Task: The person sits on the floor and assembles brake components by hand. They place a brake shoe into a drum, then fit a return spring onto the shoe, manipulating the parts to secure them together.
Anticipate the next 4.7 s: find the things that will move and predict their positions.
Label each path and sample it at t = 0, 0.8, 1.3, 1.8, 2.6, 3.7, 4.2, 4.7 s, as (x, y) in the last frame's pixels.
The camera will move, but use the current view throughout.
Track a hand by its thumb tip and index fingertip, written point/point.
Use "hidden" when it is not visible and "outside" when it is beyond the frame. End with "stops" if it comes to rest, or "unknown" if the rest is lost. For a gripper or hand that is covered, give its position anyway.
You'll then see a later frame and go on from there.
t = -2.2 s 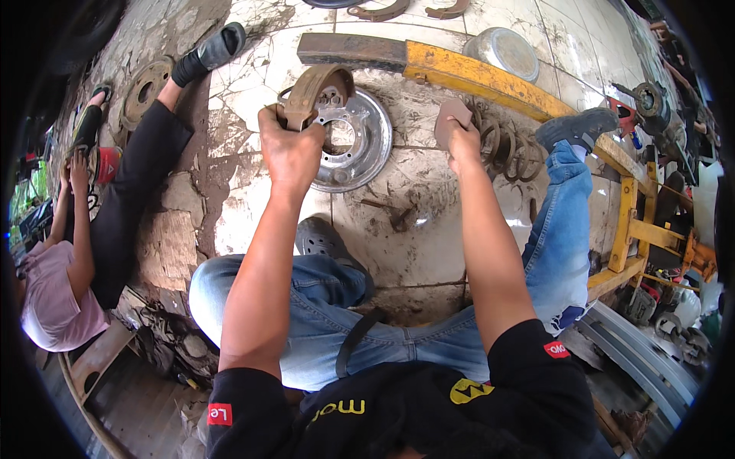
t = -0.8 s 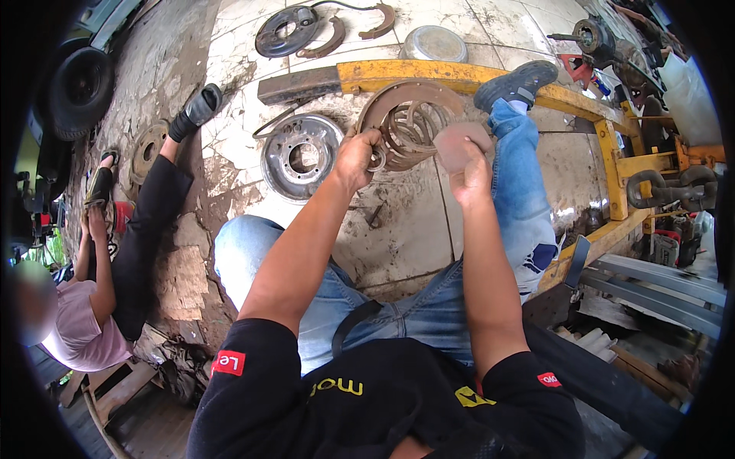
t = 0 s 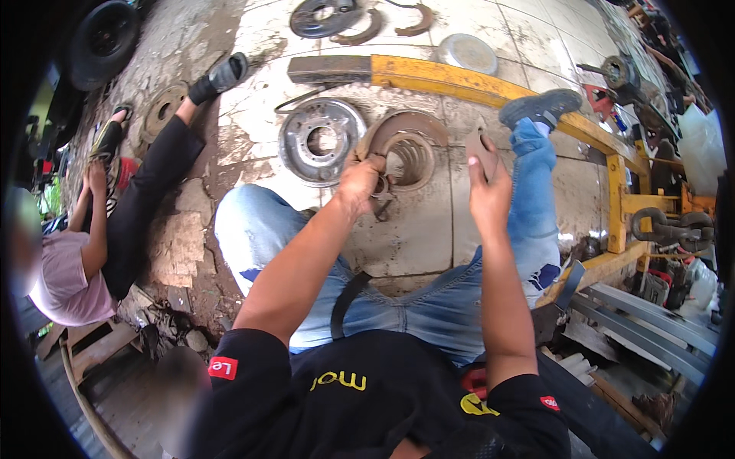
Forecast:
curved rusty brake shoe: (399, 122) (394, 140) (380, 138) (406, 127) (408, 125) (392, 135) (392, 140) (410, 128)
piece of reddish sandpaper: (480, 151) (397, 115) (388, 110) (441, 110) (452, 118) (400, 105) (394, 115) (454, 125)
left hand: (387, 161)/(387, 155) (404, 165)/(391, 142) (401, 158)/(394, 138) (398, 160)/(394, 145) (399, 160)/(395, 144) (403, 158)/(397, 142) stops
right hand: (471, 158)/(480, 140) (399, 130)/(404, 107) (389, 117)/(403, 104) (425, 108)/(428, 107) (444, 107)/(444, 112) (406, 119)/(405, 108) (406, 115)/(405, 111) (452, 121)/(453, 120)

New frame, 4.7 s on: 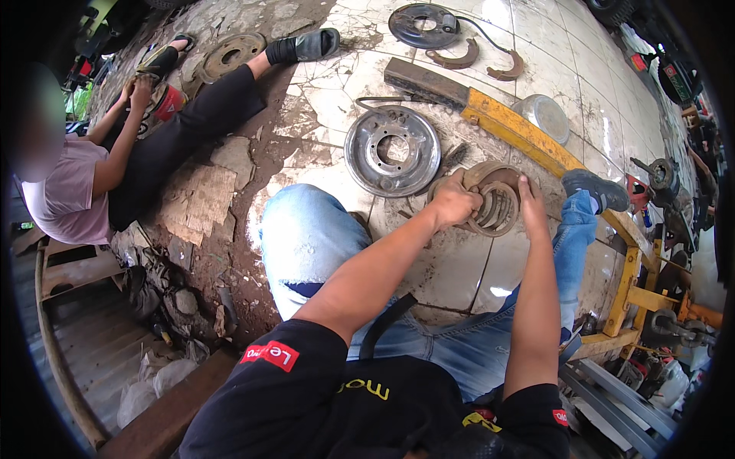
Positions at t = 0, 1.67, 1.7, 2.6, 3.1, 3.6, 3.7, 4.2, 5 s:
curved rusty brake shoe: (491, 172) (489, 175) (489, 175) (476, 176) (493, 175) stops
piece of reddish sandpaper: (524, 181) (517, 166) (511, 166) (491, 160) (526, 163) (525, 166) (514, 163) (516, 162) (521, 166)
right hand: (525, 178)/(522, 176) (510, 163)/(501, 161) (509, 163)/(499, 161) (496, 162)/(484, 161) (521, 154)/(504, 159) (519, 160)/(506, 164) (515, 160)/(503, 162) (509, 162)/(508, 162) (518, 162)/(512, 167)

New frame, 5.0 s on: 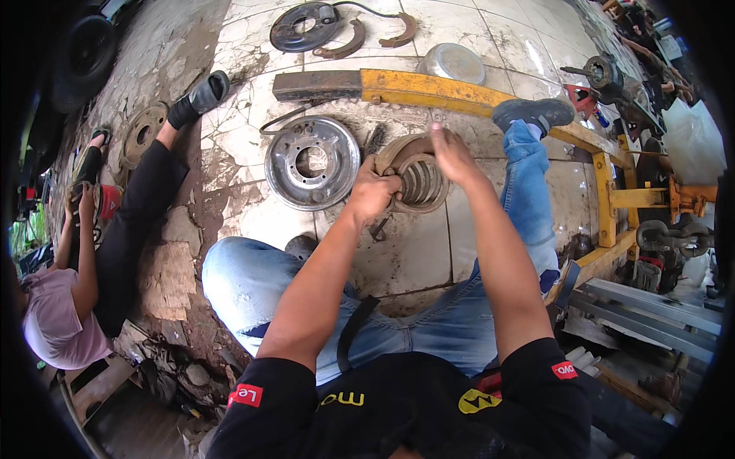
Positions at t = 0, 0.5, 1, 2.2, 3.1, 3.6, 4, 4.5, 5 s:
curved rusty brake shoe: (403, 146) (414, 145) (413, 143) (405, 153) (408, 138) (402, 134) (397, 137) (399, 136) (393, 135)
piece of reddish sandpaper: (438, 124) (455, 135) (459, 135) (427, 129) (479, 157) (434, 150) (417, 156) (404, 161) (399, 157)
right hand: (430, 123)/(430, 128) (449, 129)/(445, 136) (459, 133)/(457, 123) (424, 134)/(419, 130) (515, 143)/(496, 144) (420, 156)/(432, 137) (414, 172)/(418, 143) (413, 163)/(408, 144) (413, 165)/(410, 148)

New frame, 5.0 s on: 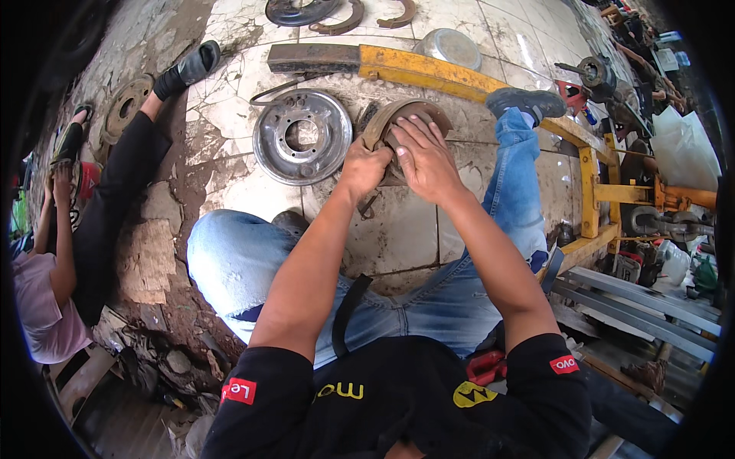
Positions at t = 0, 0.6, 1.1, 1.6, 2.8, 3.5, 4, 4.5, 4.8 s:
piece of reddish sandpaper: (399, 132) (433, 124) (418, 132) (413, 130) (412, 137) stops
right hand: (413, 141)/(410, 124) (427, 134)/(429, 120) (423, 144)/(426, 118) (413, 131)/(413, 126) (418, 139)/(415, 126) (413, 148)/(411, 134) (412, 151)/(407, 135) (417, 146)/(412, 129) (415, 144)/(412, 128)

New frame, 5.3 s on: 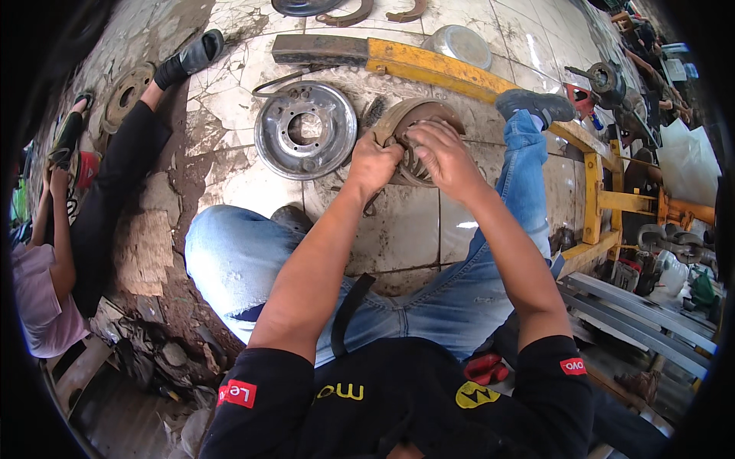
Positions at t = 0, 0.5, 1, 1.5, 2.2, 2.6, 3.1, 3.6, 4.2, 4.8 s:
piece of reddish sandpaper: (413, 135) (431, 128) (454, 133) (452, 144) (455, 162) (429, 183) (447, 165) (439, 182) (450, 158) (436, 135)
right hand: (420, 145)/(418, 129) (435, 133)/(429, 123) (468, 136)/(453, 131) (480, 134)/(457, 128) (479, 158)/(451, 146) (467, 169)/(439, 154) (472, 165)/(444, 148) (465, 170)/(453, 159) (435, 159)/(457, 138) (429, 146)/(438, 120)

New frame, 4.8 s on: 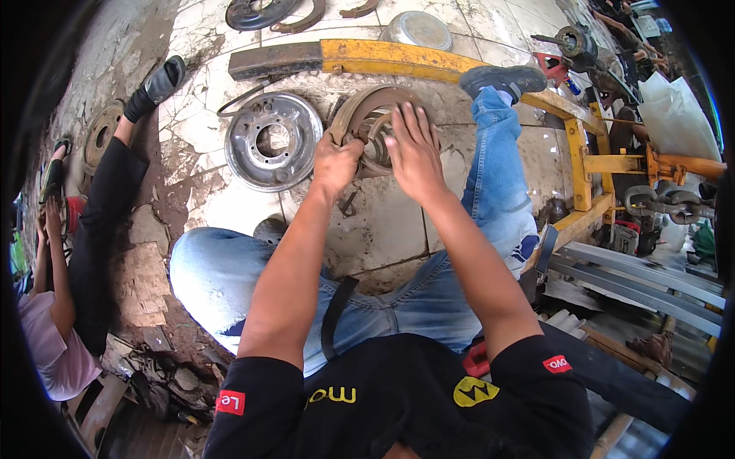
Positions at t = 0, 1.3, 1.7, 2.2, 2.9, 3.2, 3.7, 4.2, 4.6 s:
piece of reddish sandpaper: (396, 126) (386, 127) (393, 115) (389, 124) (378, 114) (380, 114) (399, 110) (409, 115) (412, 112)
right hand: (390, 139)/(396, 110) (384, 146)/(383, 119) (387, 129)/(388, 107) (389, 140)/(385, 112) (389, 144)/(373, 119) (390, 139)/(376, 116) (394, 131)/(389, 105) (407, 130)/(406, 107) (412, 128)/(412, 109)

